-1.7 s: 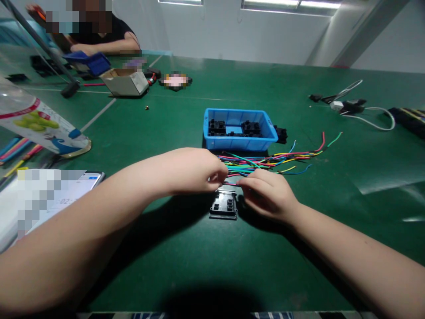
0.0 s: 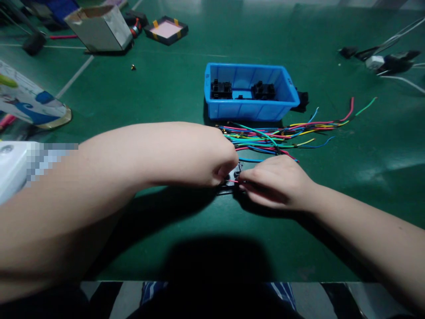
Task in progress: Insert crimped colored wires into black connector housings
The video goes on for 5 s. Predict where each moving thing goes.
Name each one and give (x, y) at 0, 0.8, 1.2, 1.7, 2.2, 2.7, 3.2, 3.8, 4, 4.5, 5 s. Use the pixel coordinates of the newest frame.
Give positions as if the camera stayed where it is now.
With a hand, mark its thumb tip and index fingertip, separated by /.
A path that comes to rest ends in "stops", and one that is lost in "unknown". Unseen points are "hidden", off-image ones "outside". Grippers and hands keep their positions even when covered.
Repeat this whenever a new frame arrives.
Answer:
left hand: (219, 179)/(217, 185) (222, 173)/(216, 172) (226, 183)/(227, 171) (225, 187)/(222, 171) (227, 189)/(221, 171) (227, 188)/(222, 171) (230, 188)/(222, 171) (227, 188)/(222, 172) (226, 188)/(223, 172) (225, 187)/(223, 174) (230, 188)/(224, 174)

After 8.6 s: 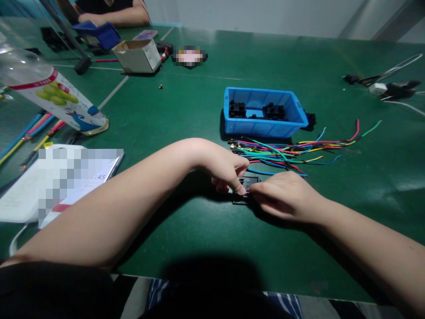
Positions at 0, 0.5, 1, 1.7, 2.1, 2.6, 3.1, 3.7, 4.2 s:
left hand: (247, 199)/(240, 186) (248, 199)/(240, 181) (250, 197)/(243, 180) (251, 196)/(246, 181) stops
right hand: (257, 201)/(251, 199) (256, 200)/(250, 197) (256, 200)/(250, 196) (260, 200)/(249, 198) (260, 201)/(248, 198) (261, 201)/(247, 196) (258, 199)/(249, 197) (258, 199)/(249, 196) (255, 198)/(262, 197)

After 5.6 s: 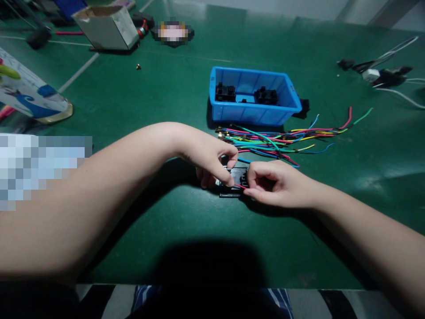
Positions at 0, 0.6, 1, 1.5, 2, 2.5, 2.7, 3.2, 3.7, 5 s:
red crimped wire: (242, 187) (248, 189) (245, 189) (240, 189) (245, 190) (257, 193) (259, 196) (259, 205) (245, 191) (259, 195)
left hand: (233, 194)/(235, 173) (234, 194)/(235, 174) (235, 193)/(234, 173) (234, 193)/(235, 174) (234, 194)/(235, 174) (234, 194)/(235, 173) (233, 193)/(234, 172) (232, 190)/(231, 171) (232, 190)/(231, 172) (240, 180)/(228, 168)
right hand: (245, 196)/(258, 194) (254, 195)/(260, 188) (251, 196)/(265, 191) (245, 196)/(263, 193) (249, 199)/(263, 194) (261, 184)/(265, 183) (262, 185)/(267, 184) (259, 211)/(263, 201) (248, 198)/(261, 191) (270, 144)/(267, 147)

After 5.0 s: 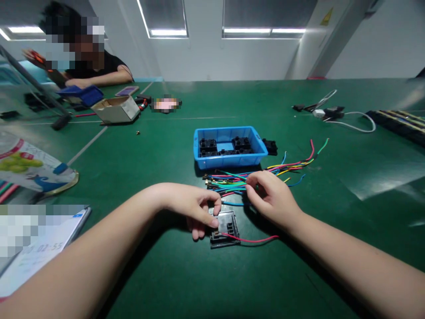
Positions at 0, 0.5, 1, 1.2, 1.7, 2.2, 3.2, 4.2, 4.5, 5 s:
left hand: (224, 231)/(215, 216) (220, 228)/(214, 219) (222, 180)/(219, 181) (229, 193)/(234, 186) (221, 187)/(226, 186) (213, 182)/(221, 179) (221, 184)/(223, 173) (221, 186)/(225, 181) (223, 188)/(226, 180) (221, 188)/(222, 185)
right hand: (247, 189)/(246, 191) (249, 183)/(247, 181) (256, 177)/(252, 177) (254, 179)/(251, 178) (254, 179)/(251, 179) (256, 178)/(253, 178) (255, 179)/(250, 174) (245, 194)/(245, 194) (244, 194)/(248, 195) (238, 194)/(243, 198)

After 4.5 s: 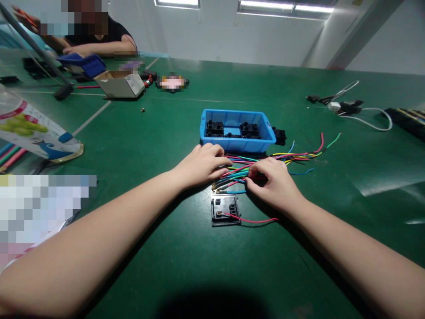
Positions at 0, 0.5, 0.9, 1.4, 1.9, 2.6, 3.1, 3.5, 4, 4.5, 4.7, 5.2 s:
left hand: (228, 172)/(231, 165) (225, 171)/(226, 169) (226, 167)/(224, 165) (224, 167)/(225, 166) (222, 168)/(225, 167) (222, 170)/(229, 169) (223, 168)/(225, 165) (220, 165)/(220, 164) (233, 172)/(232, 160) (235, 182)/(236, 161) (234, 191)/(238, 164) (230, 178)/(236, 171)
right hand: (248, 179)/(252, 181) (242, 179)/(247, 183) (241, 178)/(249, 182) (242, 180)/(246, 182) (244, 180)/(243, 179) (243, 188)/(238, 187) (255, 183)/(244, 183) (244, 192)/(236, 193) (247, 195)/(235, 195) (249, 193)/(234, 186) (245, 184)/(239, 177) (244, 183)/(238, 174)

